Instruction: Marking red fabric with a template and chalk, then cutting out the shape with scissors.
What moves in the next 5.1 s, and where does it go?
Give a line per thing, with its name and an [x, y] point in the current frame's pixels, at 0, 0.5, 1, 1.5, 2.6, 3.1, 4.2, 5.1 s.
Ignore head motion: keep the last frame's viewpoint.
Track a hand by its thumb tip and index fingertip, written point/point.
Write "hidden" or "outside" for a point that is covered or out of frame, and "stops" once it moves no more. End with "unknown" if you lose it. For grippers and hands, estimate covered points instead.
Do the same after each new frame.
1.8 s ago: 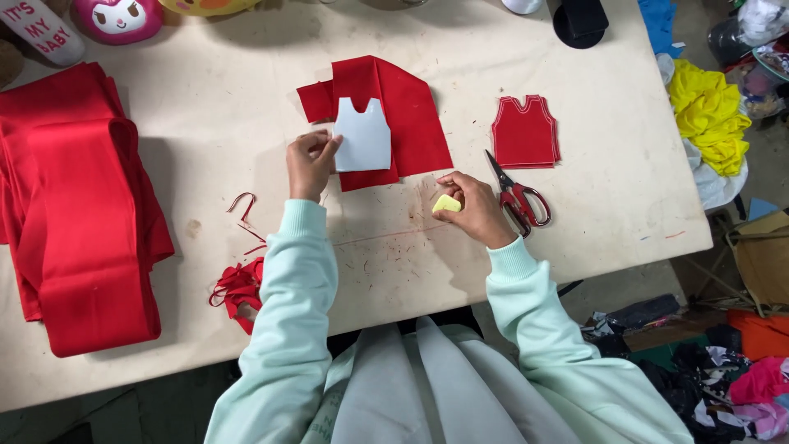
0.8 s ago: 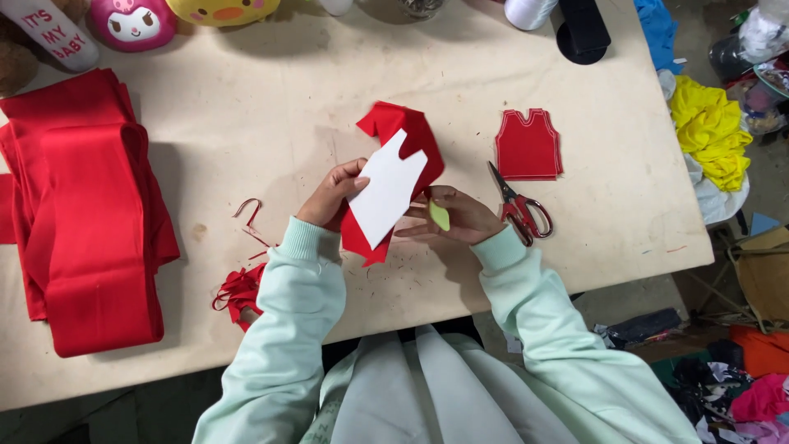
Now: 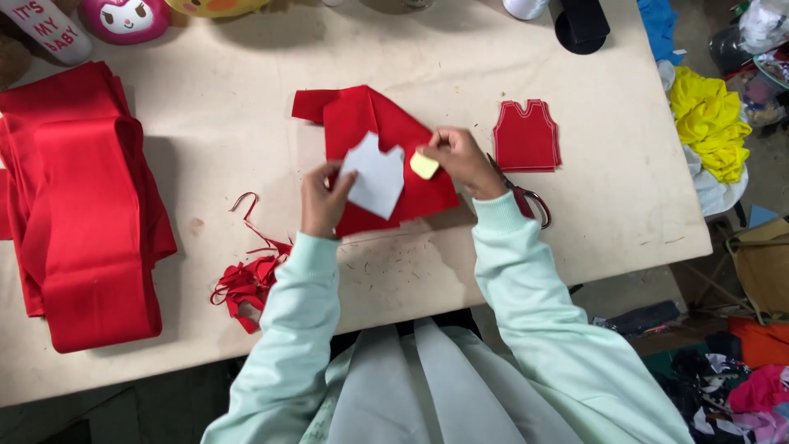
white paper vest template: [374, 176] [380, 222] [381, 219] [381, 219] [381, 219] [393, 210] [371, 227] [375, 228]
yellow tailor's chalk: [424, 164] [429, 198] [424, 193] [429, 183] [420, 176] [400, 124] [432, 191] [429, 192]
tapered red fabric piece: [385, 148] [387, 178] [396, 182] [395, 171] [384, 153] stops
left hand: [355, 171]/[352, 166] [364, 211]/[343, 189] [370, 115]/[341, 101] [372, 133]/[336, 68] [341, 130]/[353, 86] [380, 203]/[385, 184] [407, 276]/[394, 241] [408, 278]/[399, 245]
right hand: [419, 148]/[427, 155] [424, 185]/[431, 188] [418, 182]/[426, 183] [424, 169]/[438, 175] [419, 161]/[430, 168] [397, 109]/[413, 117] [440, 180]/[442, 184] [435, 180]/[438, 186]

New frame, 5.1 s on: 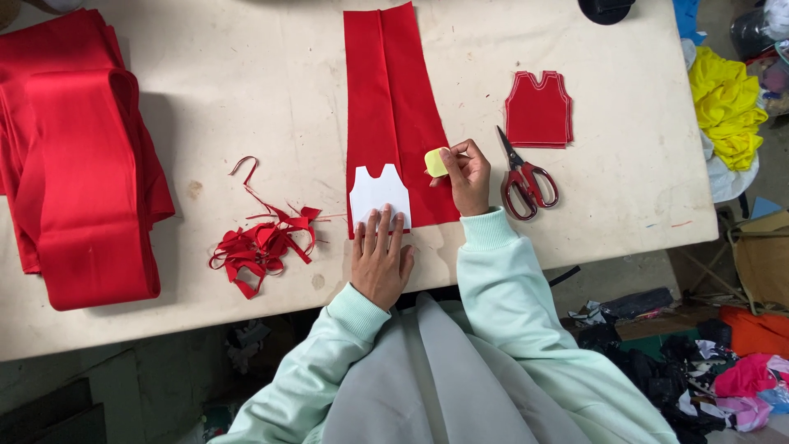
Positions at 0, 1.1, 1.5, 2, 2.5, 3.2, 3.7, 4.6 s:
white paper vest template: [378, 197] [380, 196] [379, 193] [398, 190] [429, 181] [428, 184] [428, 185] [423, 188]
yellow tailor's chalk: [436, 162] [439, 160] [469, 148] [477, 147] [486, 144] stops
left hand: [410, 250]/[402, 217] [413, 249]/[404, 214] [414, 248]/[403, 213] [431, 246]/[422, 209] [457, 235]/[454, 201] [456, 232]/[454, 201] [457, 232]/[454, 202] [443, 231]/[447, 202]
right hand: [443, 150]/[446, 156] [447, 148]/[448, 155] [481, 135]/[477, 148] [490, 135]/[484, 147] [499, 137]/[485, 147] [500, 135]/[484, 145] stops

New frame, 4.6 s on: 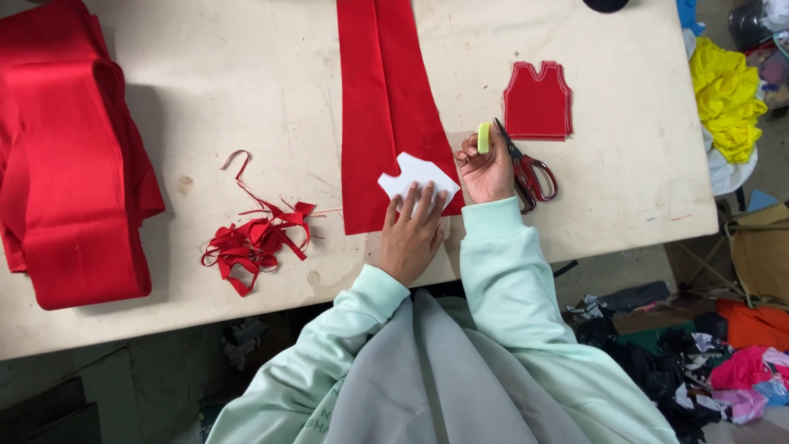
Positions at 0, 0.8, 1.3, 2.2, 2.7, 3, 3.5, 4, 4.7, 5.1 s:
yellow tailor's chalk: [483, 138] [487, 144] [486, 144] [484, 146] [478, 186] [496, 207] [486, 227] [491, 226] [511, 219] [507, 216]
left hand: [440, 226]/[445, 196] [445, 222]/[445, 186] [446, 222]/[446, 184] [439, 229]/[445, 198] [431, 225]/[429, 189] [438, 231]/[433, 194] [443, 236]/[444, 197] stops
right hand: [496, 125]/[480, 132] [498, 127]/[488, 135] [497, 127]/[486, 135] [495, 131]/[484, 137] [459, 178]/[463, 161] [480, 193]/[472, 185] [472, 216]/[464, 211] [475, 212]/[467, 209] [497, 204]/[495, 188] [488, 207]/[499, 189]

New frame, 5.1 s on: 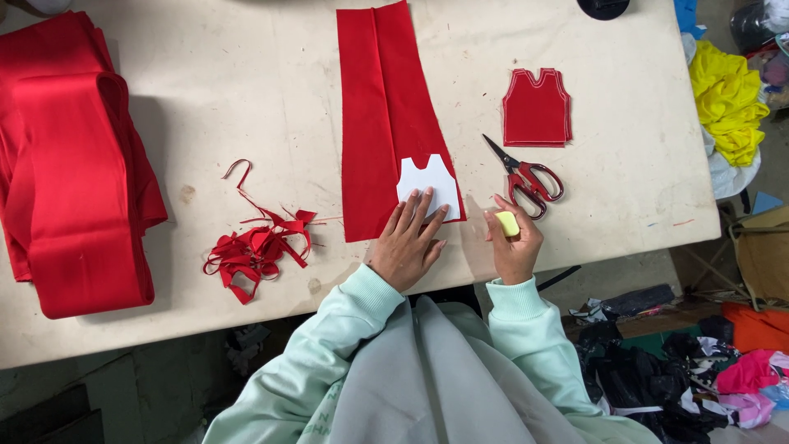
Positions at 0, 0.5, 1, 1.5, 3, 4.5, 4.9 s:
yellow tailor's chalk: [507, 223] [503, 220] [499, 224] [496, 220] [466, 153] [452, 147] [452, 147]
left hand: [443, 243]/[447, 209] [444, 240]/[448, 208] [450, 242]/[448, 208] [447, 243]/[448, 210] [427, 215]/[442, 196] [417, 198]/[428, 175] [419, 199]/[428, 176]
right hand: [488, 214]/[498, 196] [491, 215]/[495, 199] [486, 214]/[483, 205] [480, 218]/[503, 193] [460, 158]/[467, 137] [449, 151]/[449, 130] [449, 150]/[449, 130]

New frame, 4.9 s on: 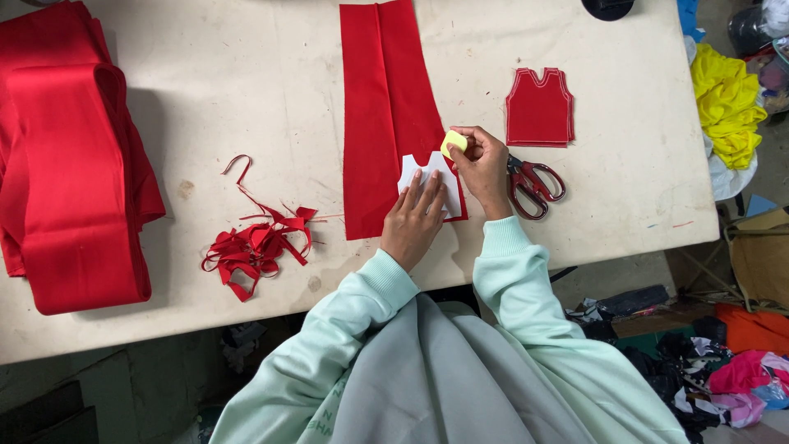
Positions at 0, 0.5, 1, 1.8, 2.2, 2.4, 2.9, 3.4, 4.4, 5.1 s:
white paper vest template: [429, 185] [429, 185] [428, 184] [425, 188] [414, 201] [391, 214] [353, 200] [358, 182] [404, 185] [422, 181]
yellow tailor's chalk: [454, 144] [454, 145] [453, 144] [402, 152] [394, 153] [394, 155] [396, 155] [397, 157] [436, 144] [460, 135]
left hand: [420, 196]/[430, 173] [422, 196]/[432, 173] [428, 199]/[436, 176] [439, 209]/[443, 187] [427, 225]/[432, 203] [406, 240]/[412, 220] [376, 228]/[372, 200] [380, 210]/[378, 181] [431, 218]/[422, 184] [436, 218]/[442, 186]
right hand: [451, 148]/[451, 128] [451, 147]/[451, 127] [450, 146]/[450, 126] [399, 153]/[392, 136] [390, 155]/[381, 141] [392, 156]/[381, 136] [395, 156]/[385, 135] [397, 157]/[386, 136] [433, 144]/[430, 125] [458, 132]/[460, 119]

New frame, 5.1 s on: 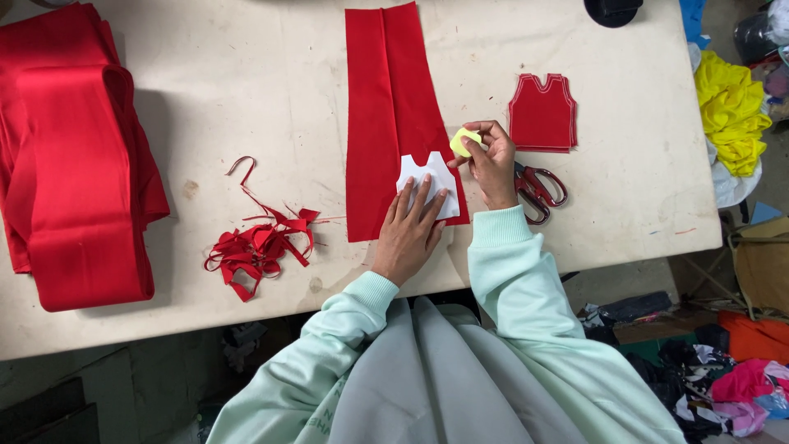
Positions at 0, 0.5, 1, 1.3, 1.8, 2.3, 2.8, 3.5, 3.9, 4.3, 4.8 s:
left hand: [440, 224]/[446, 192] [411, 215]/[438, 185] [413, 214]/[438, 192] [401, 202]/[426, 184] [406, 207]/[425, 187] [415, 214]/[428, 191] [417, 214]/[424, 186] [425, 221]/[425, 189] [433, 227]/[428, 192] [447, 229]/[439, 192] [455, 238]/[441, 198]

